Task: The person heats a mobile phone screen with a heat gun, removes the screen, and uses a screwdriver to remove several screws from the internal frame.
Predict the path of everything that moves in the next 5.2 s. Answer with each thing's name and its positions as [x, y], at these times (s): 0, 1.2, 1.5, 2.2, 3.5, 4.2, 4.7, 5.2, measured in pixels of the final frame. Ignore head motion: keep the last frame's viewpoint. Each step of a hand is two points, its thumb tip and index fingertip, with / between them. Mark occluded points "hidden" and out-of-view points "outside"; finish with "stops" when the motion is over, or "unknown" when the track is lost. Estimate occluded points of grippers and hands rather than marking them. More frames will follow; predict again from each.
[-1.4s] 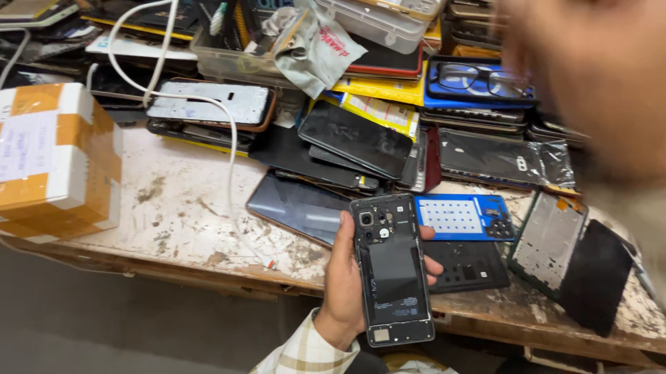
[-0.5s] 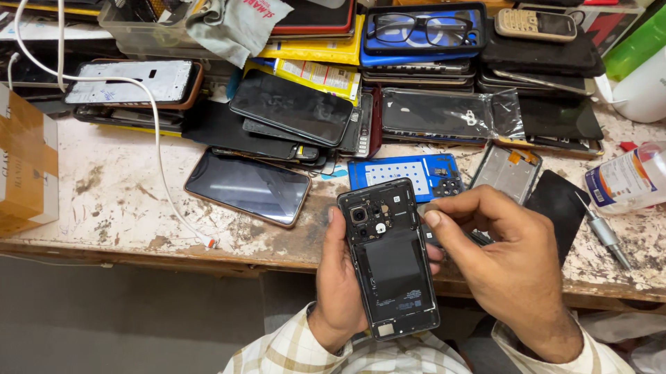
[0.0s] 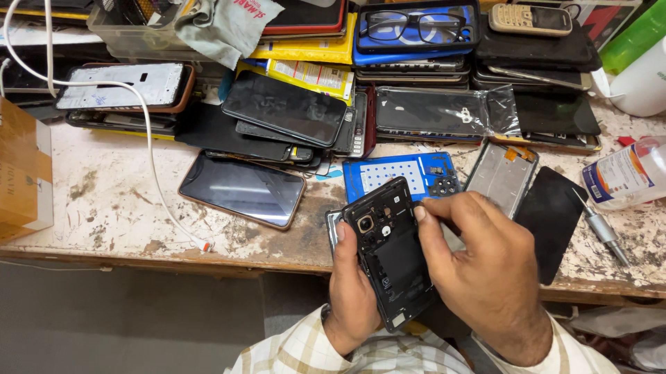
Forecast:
black smartphone with back cover removed: [393, 252] [388, 259] [386, 260] [395, 269] [399, 285] [402, 294] [406, 300] [403, 293]
small grey cleaning cloth: hidden [426, 213] [442, 212] [433, 197] [429, 211] [435, 222] [442, 229] [460, 240]
left hand: [339, 224]/[399, 208] [337, 206]/[416, 214] [336, 201]/[417, 216] [356, 207]/[416, 190] [377, 218]/[438, 242] [382, 224]/[447, 254] [389, 225]/[455, 260] [376, 209]/[449, 245]
right hand: [422, 217]/[434, 210] [435, 212]/[434, 210] [449, 206]/[447, 203] [443, 206]/[441, 190] [434, 210]/[430, 207] [435, 218]/[434, 215] [441, 225]/[439, 221] [439, 182]/[430, 176]

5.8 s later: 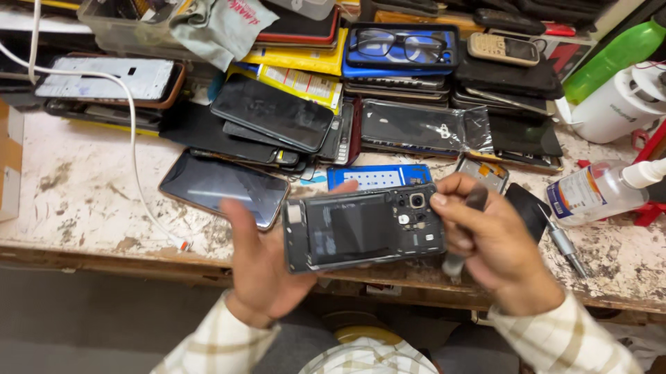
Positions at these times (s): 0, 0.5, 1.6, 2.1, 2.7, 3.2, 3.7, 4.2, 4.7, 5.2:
black smartphone with back cover removed: [364, 228] [344, 251] [326, 222] [323, 218] [322, 218] [321, 217] [321, 215] [324, 215] [325, 211] [329, 211]
small grey cleaning cloth: [454, 263] [391, 296] hidden hidden hidden hidden [387, 227] stops
left hand: [227, 192]/[359, 181] [327, 274]/[299, 177] [303, 199]/[337, 174] [305, 196]/[337, 173] [297, 193]/[335, 173] [300, 195]/[335, 176] [296, 191]/[338, 175] [298, 187]/[341, 174] [299, 182]/[342, 172] [298, 179]/[345, 171]
right hand: [438, 198]/[438, 193] [422, 223]/[415, 228] [406, 237]/[404, 221] [394, 235]/[395, 222] [404, 236]/[404, 223] [387, 237]/[390, 229] [394, 233]/[393, 227] [394, 231]/[392, 232] [388, 231]/[393, 224] [392, 229]/[395, 232]

